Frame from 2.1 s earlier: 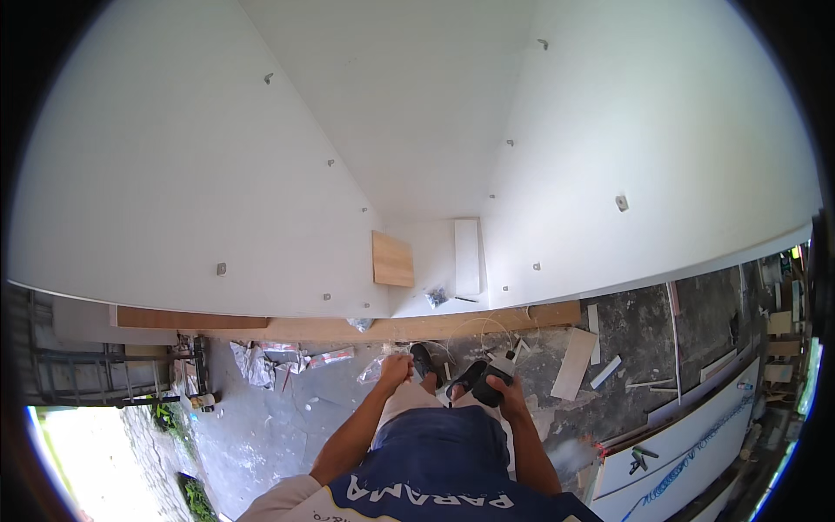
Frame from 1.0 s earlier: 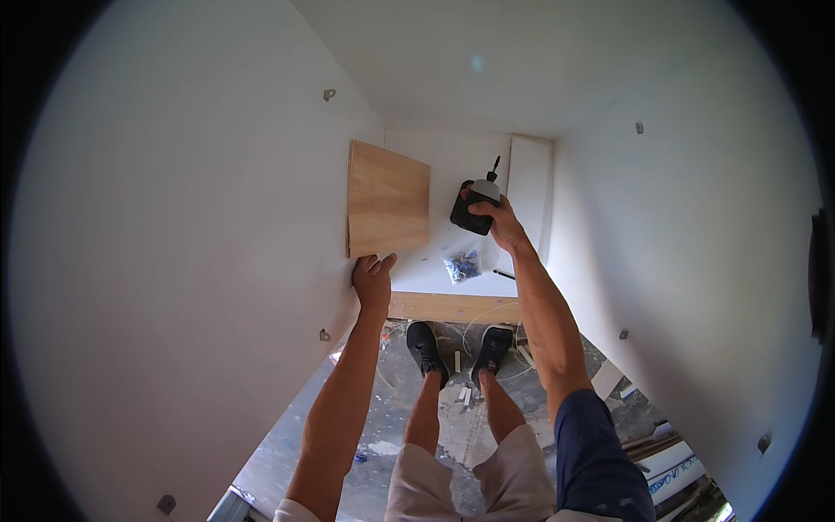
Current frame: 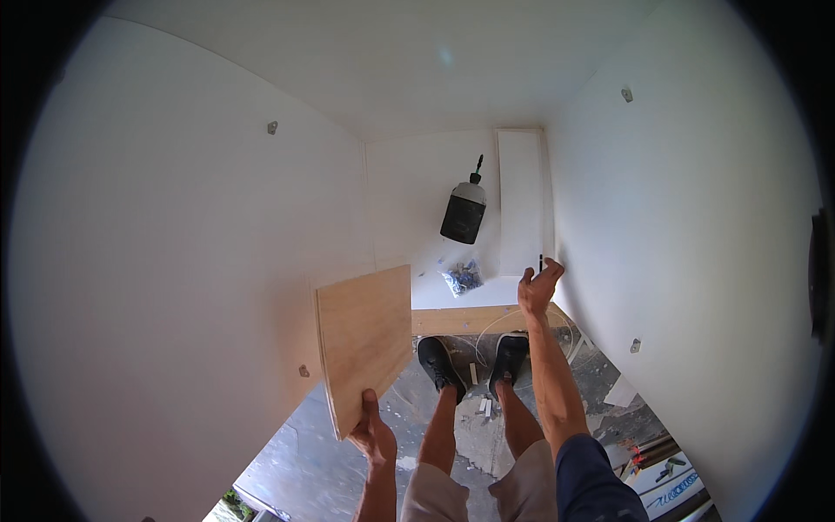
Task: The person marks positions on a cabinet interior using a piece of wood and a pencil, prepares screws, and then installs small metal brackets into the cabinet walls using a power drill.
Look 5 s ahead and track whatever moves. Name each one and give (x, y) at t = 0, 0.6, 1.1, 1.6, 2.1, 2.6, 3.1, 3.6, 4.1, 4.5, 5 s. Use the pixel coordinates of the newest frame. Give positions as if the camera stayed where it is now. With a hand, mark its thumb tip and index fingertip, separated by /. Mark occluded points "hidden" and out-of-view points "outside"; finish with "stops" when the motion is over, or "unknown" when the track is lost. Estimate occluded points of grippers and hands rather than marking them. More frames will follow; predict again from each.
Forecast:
light brown plywood board: (364, 342) (365, 465) hidden hidden hidden hidden hidden hidden hidden hidden hidden
black pencil: (540, 265) (566, 320) (616, 482) hidden hidden hidden hidden hidden hidden hidden hidden
left hand: (370, 393)/(346, 382) (378, 473)/(368, 467) outside unknown
right hand: (529, 265)/(549, 258) (518, 235)/(527, 237) (571, 436)/(615, 390) unknown

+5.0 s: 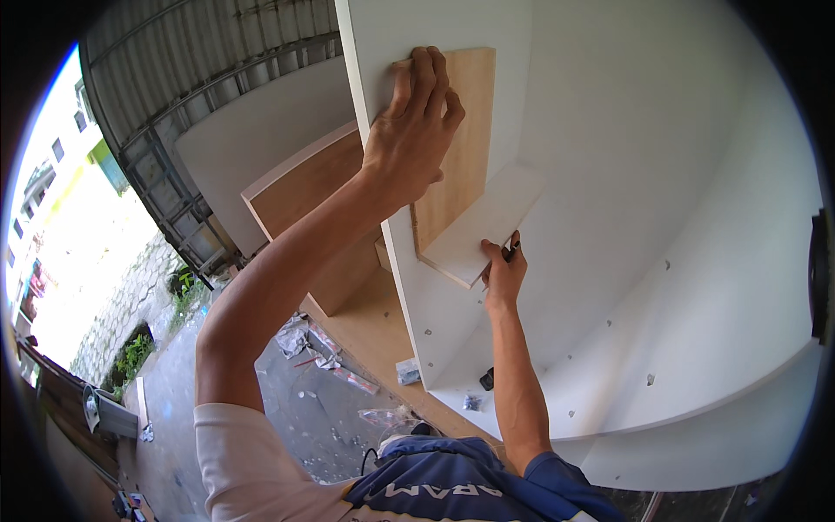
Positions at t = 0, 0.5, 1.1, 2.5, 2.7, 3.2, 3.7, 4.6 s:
light brown plywood board: (455, 147) (457, 147) (449, 141) (448, 157) (447, 158) (444, 142) (463, 130) (507, 111)
narrow white board: (483, 226) (482, 227) (469, 212) (469, 212) (469, 212) (469, 212) (489, 223) (488, 218)
black pencil: (506, 253) (508, 249) (569, 252) (468, 40) (451, 43) (564, 190) (520, 238) (514, 243)
left hand: (426, 163)/(441, 98) (428, 160)/(441, 96) (429, 173)/(435, 130) (432, 168)/(441, 139) (429, 175)/(436, 144) (405, 197)/(430, 133) (423, 169)/(445, 128) (475, 147)/(496, 108)
right hand: (488, 241)/(500, 227) (487, 242)/(499, 227) (589, 238)/(576, 218) (438, 50)/(441, 45) (421, 53)/(425, 48) (567, 183)/(551, 184) (501, 228)/(500, 238) (498, 234)/(493, 241)

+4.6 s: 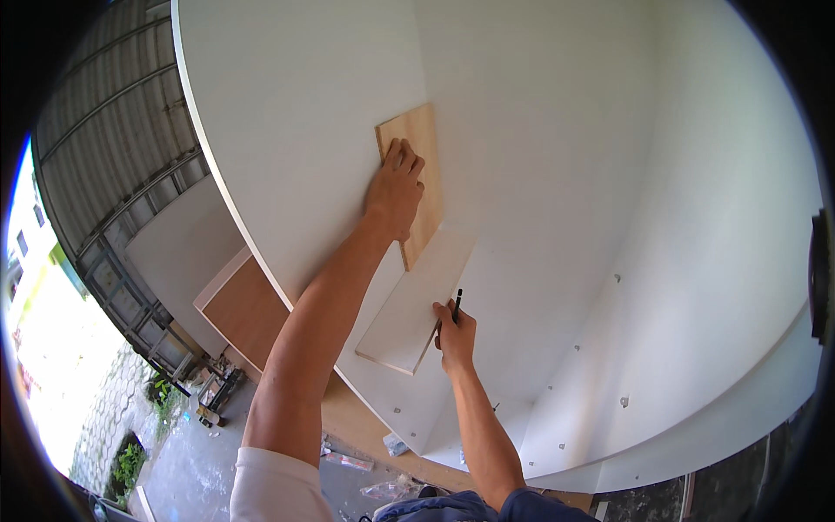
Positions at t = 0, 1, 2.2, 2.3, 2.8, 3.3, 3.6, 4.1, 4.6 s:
light brown plywood board: (417, 180) (413, 178) (411, 176) (410, 176) (411, 176) (413, 172) (411, 175) (417, 190) (424, 196)
black pencil: (455, 309) (461, 95) (446, 99) (444, 97) (441, 102) (462, 97) (502, 250) (433, 349) (428, 343)
left hand: (394, 226)/(407, 179) (401, 219)/(409, 184) (403, 216)/(413, 185) (402, 217)/(412, 186) (403, 217)/(411, 186) (403, 221)/(413, 185) (401, 219)/(408, 184) (387, 166)/(391, 124) (403, 153)/(398, 107)
right hand: (438, 305)/(434, 312) (457, 87)/(454, 96) (445, 93)/(436, 100) (441, 92)/(433, 100) (438, 96)/(430, 103) (452, 91)/(440, 99) (489, 244)/(483, 253) (402, 343)/(423, 336) (385, 337)/(407, 331)

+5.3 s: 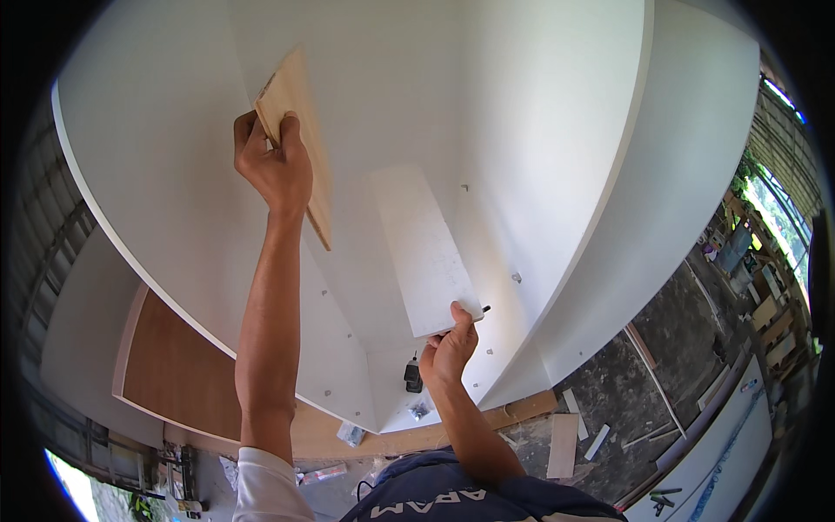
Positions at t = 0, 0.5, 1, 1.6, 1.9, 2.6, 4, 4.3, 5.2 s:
light brown plywood board: (303, 141) (411, 149) (396, 158) (408, 156) (417, 151) (499, 155) (519, 154) stops
narrow white board: (421, 248) (475, 245) (472, 232) (479, 237) (479, 238) (457, 214) (460, 223) (459, 222) (457, 214)
black pencil: (478, 312) (515, 297) (519, 296) (508, 306) (510, 300) (509, 296) (503, 304) (502, 304) (519, 347)
left hand: (289, 117)/(291, 116) (404, 129)/(405, 117) (390, 149)/(393, 146) (396, 139)/(402, 128) (412, 136)/(414, 112) (513, 126)/(461, 86) (543, 222)/(511, 153) (541, 222)/(509, 154) (549, 230)/(517, 162)
right hand: (457, 303)/(454, 308) (511, 277)/(494, 274) (514, 269)/(510, 266) (508, 272)/(516, 281) (508, 269)/(514, 281) (517, 272)/(513, 277) (518, 279)/(513, 275) (517, 278)/(513, 275) (536, 340)/(522, 318)

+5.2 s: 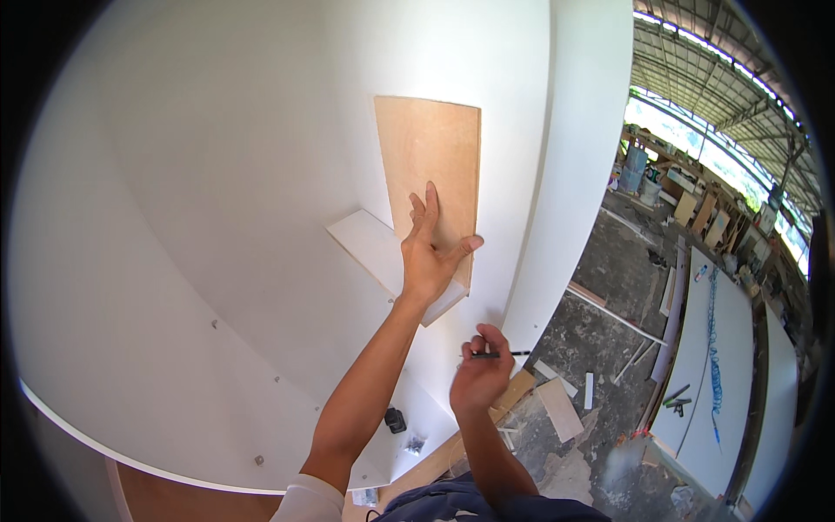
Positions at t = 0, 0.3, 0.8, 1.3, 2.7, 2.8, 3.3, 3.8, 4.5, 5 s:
light brown plywood board: (429, 180) (440, 181) (441, 173) hidden hidden (440, 167) (397, 162) (386, 154) (380, 153) (386, 149)
narrow white board: (385, 257) (385, 257) (385, 257) (385, 257) (377, 257) (380, 256) (403, 269) (394, 265) stops
black pencil: (497, 355) (612, 211) (479, 67) (480, 74) (461, 314) (468, 312) (463, 316) (467, 317) (517, 248) (343, 69)
right hand: (509, 341)/(488, 328) (623, 196)/(581, 174) (455, 80)/(501, 79) (461, 93)/(486, 83) (451, 299)/(445, 310) (452, 298)/(448, 308) (447, 299)/(438, 309) (453, 297)/(439, 308) (566, 243)/(522, 207) (339, 66)/(353, 67)

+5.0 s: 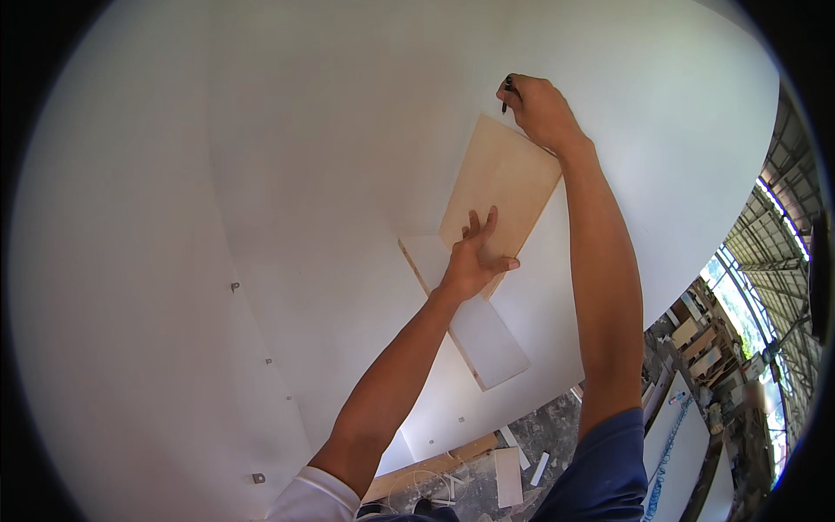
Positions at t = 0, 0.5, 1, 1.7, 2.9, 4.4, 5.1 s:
light brown plywood board: (500, 193) (496, 195) (497, 195) (490, 197) (332, 369) outside hidden
narrow white board: (466, 317) (466, 317) (466, 317) (466, 317) (430, 446) hidden hidden
black pencil: (506, 94) (492, 103) (494, 105) (609, 298) (474, 482) outside (403, 468)
left hand: (521, 267)/(493, 209) (519, 267)/(493, 209) (517, 268)/(494, 210) (510, 265)/(485, 206) (350, 439)/(337, 420) outside outside/(245, 521)
right hand: (506, 89)/(515, 98) (493, 102)/(502, 109) (507, 111)/(500, 116) (615, 287)/(593, 282) (454, 480)/(458, 484) outside (403, 474)/(404, 470)

